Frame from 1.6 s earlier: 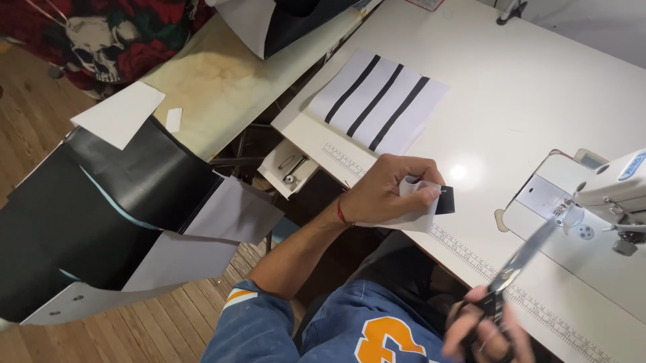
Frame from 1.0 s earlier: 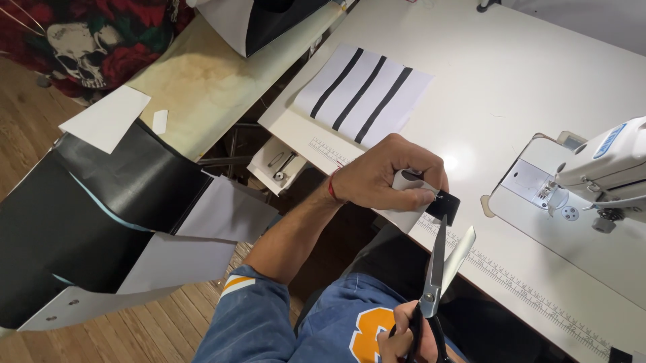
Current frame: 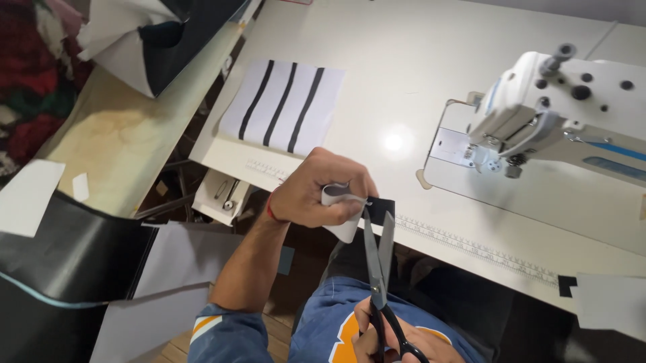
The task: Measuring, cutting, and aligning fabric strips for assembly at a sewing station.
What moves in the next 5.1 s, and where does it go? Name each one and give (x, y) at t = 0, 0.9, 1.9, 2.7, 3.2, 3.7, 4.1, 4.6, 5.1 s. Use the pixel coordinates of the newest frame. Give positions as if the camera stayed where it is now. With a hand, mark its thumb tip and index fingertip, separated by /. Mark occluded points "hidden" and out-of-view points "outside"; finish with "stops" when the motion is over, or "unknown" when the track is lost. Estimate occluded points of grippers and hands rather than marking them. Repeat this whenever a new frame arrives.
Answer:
large black-handled scissors: (378, 292) (514, 329) (554, 270) (414, 307) (527, 333) (563, 285) (575, 251) (460, 320) (418, 300)
white fabric strip: (341, 207) (357, 255) (390, 250) (395, 243) (399, 251) (422, 260) (405, 263) (388, 227) (399, 241)
black fabric strip: (381, 211) (399, 276) (434, 250) (432, 245) (431, 261) (501, 275) (483, 264) (427, 219) (447, 232)
left hand: (365, 207)/(357, 212) (378, 271)/(373, 268) (402, 240)/(397, 244) (403, 241)/(408, 238) (403, 257)/(410, 256) (442, 282)/(429, 259) (415, 252)/(401, 258) (400, 212)/(400, 226) (412, 235)/(420, 241)
right hand: (373, 342)/(363, 331) (426, 345)/(439, 302) (465, 271)/(499, 260) outside (442, 340)/(478, 307) (447, 260)/(503, 268) (477, 246)/(518, 251) (461, 353)/(435, 338) (437, 355)/outside

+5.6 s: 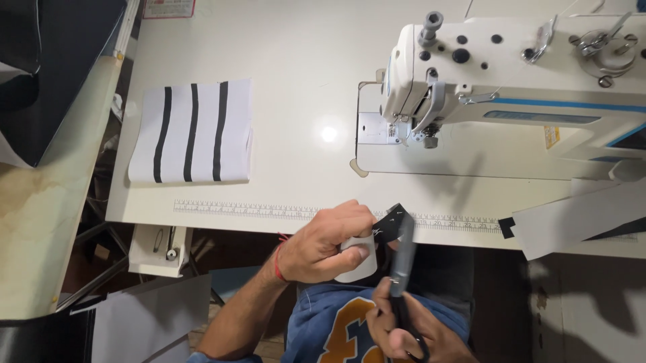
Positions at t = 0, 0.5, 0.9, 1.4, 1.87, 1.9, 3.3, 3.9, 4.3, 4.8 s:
large black-handled scissors: (397, 284) (466, 262) (484, 274) (497, 229) (398, 311) (395, 311) (488, 269) (502, 245) (507, 256) (393, 295)
white fabric strip: (357, 257) (329, 240) (385, 250) (362, 276) (353, 236) (355, 236) (319, 217) (380, 267) (362, 232) (363, 226)
black fabric strip: (390, 224) (398, 240) (400, 282) (401, 262) (381, 227) (382, 227) (388, 236) (403, 246) (398, 247) (390, 228)
left hand: (364, 246)/(365, 249) (389, 305)/(391, 294) (402, 294)/(383, 269) (371, 260)/(382, 260) (369, 229)/(359, 226) (369, 230)/(360, 227) (396, 271)/(376, 258) (400, 267)/(380, 262) (380, 232)/(371, 221) (372, 227)/(369, 221)
right hand: (396, 341)/(381, 318) (407, 291)/(434, 270) (414, 290)/(444, 277) (429, 247)/(461, 241) (383, 326)/(389, 342) (384, 333)/(391, 352) (397, 263)/(414, 268) (411, 251)/(440, 253) (470, 287)/(457, 268) (419, 353)/(406, 362)

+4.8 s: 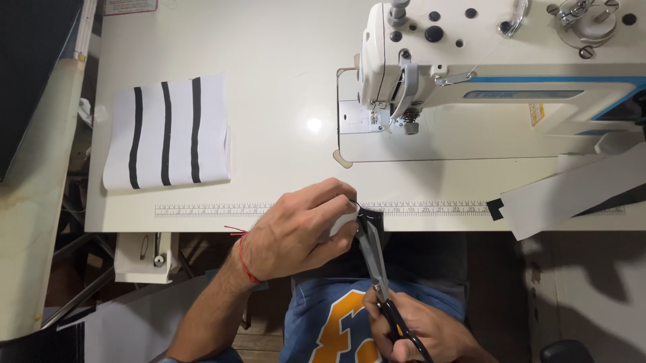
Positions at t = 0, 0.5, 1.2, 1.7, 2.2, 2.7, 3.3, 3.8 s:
large black-handled scissors: (381, 288) (389, 266) (489, 269) (500, 240) (392, 292) (381, 289) (461, 243) (507, 231)
white fabric strip: (343, 222) (355, 232) (361, 266) (378, 264) (345, 229) (348, 239) (362, 245) (389, 273)
black fabric strip: (371, 222) (374, 206) (398, 266) (405, 256) (369, 224) (375, 227) (387, 250) (412, 263)
left hand: (352, 223)/(349, 216) (358, 234)/(352, 231) (374, 269)/(380, 262) (398, 257)/(384, 256) (357, 228)/(346, 229) (360, 240)/(352, 235) (376, 252)/(364, 246) (400, 257)/(392, 259)
right hand: (406, 347)/(397, 353) (375, 324)/(378, 304) (408, 274)/(438, 269) (416, 252)/(445, 245) (404, 306)/(392, 294) (384, 348)/(382, 322) (390, 252)/(424, 242) (418, 256)/(448, 244)

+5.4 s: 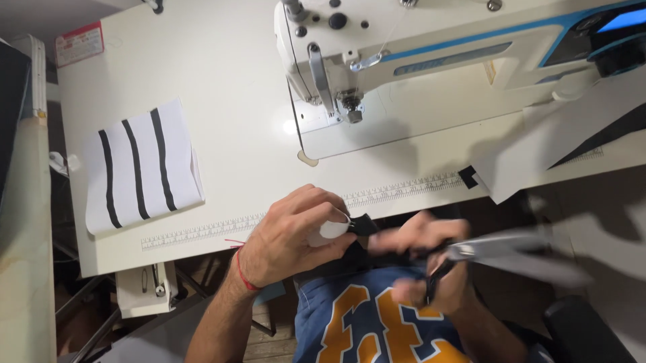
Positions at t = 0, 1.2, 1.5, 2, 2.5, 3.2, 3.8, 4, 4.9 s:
large black-handled scissors: (464, 250) (361, 275) (358, 260) (411, 239) (449, 211) (431, 189) (358, 287) (357, 281) (421, 232)
white fabric strip: (329, 232) (294, 206) (297, 206) (312, 221) (318, 210) (310, 216) (295, 226) (297, 225) (293, 219)
black fabric strip: (363, 228) (332, 201) (338, 198) (346, 221) (360, 232) (348, 235) (324, 227) (329, 227) (334, 247)
left hand: (354, 239)/(344, 224) (307, 190)/(299, 197) (311, 191)/(302, 200) (326, 208)/(318, 215) (353, 237)/(333, 228) (333, 238)/(324, 241) (315, 242)/(302, 234) (318, 241)/(304, 234) (323, 253)/(317, 243)
right hand: (397, 291)/(381, 244) (375, 329)/(359, 310) (359, 320)/(352, 298) (371, 303)/(388, 277) (365, 237)/(394, 218) (374, 229)/(401, 205) (375, 358)/(363, 322) (371, 353)/(365, 315) (346, 253)/(378, 242)

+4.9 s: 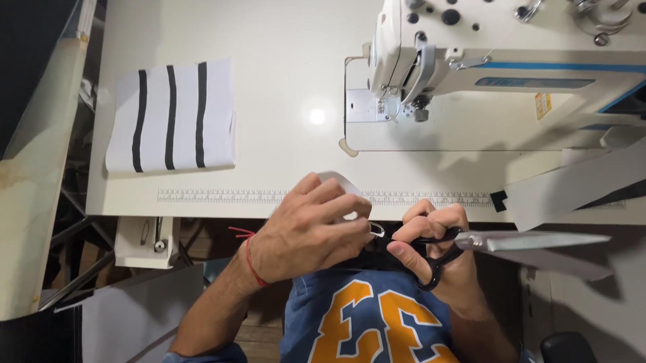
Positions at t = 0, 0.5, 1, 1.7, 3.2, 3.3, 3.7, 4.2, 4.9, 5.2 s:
large black-handled scissors: (472, 241) (506, 241) (470, 247) (368, 246) (377, 249) (405, 262) (324, 214) (323, 182) (332, 179) (325, 170)
white fabric strip: (348, 202) (341, 206) (300, 176) (323, 174) (265, 219) (259, 227) (226, 260) (135, 277) (231, 269) (148, 259)
black fabric strip: (382, 238) (381, 241) (349, 190) (355, 199) (331, 188) (323, 194) (312, 206) (300, 162) (314, 184) (314, 181)
left hand: (373, 241)/(367, 230) (350, 215)/(338, 221) (326, 180)/(314, 183) (343, 184)/(335, 188) (271, 212)/(266, 214) (263, 231)/(261, 232) (223, 267)/(225, 258) (84, 262)/(76, 278) (225, 219)/(236, 218) (94, 217)/(92, 216)
right hand: (390, 247)/(424, 242) (474, 279)/(454, 252) (430, 295)/(435, 273) (370, 305)/(356, 281) (348, 272)/(365, 266) (341, 317)/(344, 252) (270, 260)/(297, 233) (255, 197)/(295, 190) (276, 206)/(310, 195) (271, 211)/(304, 193)

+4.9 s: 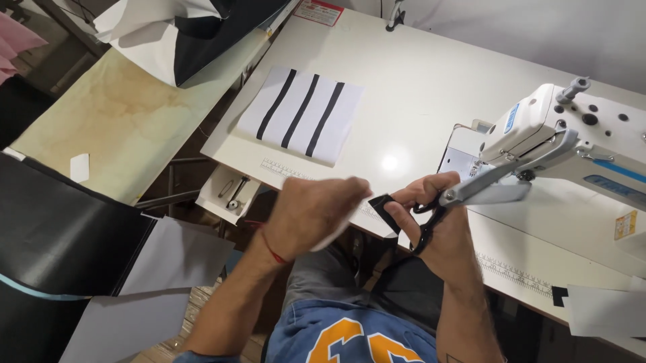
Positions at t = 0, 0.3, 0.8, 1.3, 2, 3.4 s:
large black-handled scissors: (452, 197) (450, 188) (410, 175) (416, 163) (402, 168) (558, 203)
white fabric strip: (331, 235) (258, 202) (298, 242) (185, 229) (311, 222) (376, 130)
black fabric strip: (385, 212) (385, 210) (359, 196) (369, 184) (371, 177) (399, 68)
left hand: (359, 190)/(366, 194) (252, 150)/(254, 148) (293, 199)/(300, 196) (189, 196)/(177, 176) (326, 167)/(309, 166) (470, 183)/(470, 164)
right hand: (391, 201)/(428, 202) (385, 204)/(422, 199) (347, 191)/(382, 185) (353, 175)/(395, 159) (345, 186)/(381, 177) (539, 219)/(555, 215)

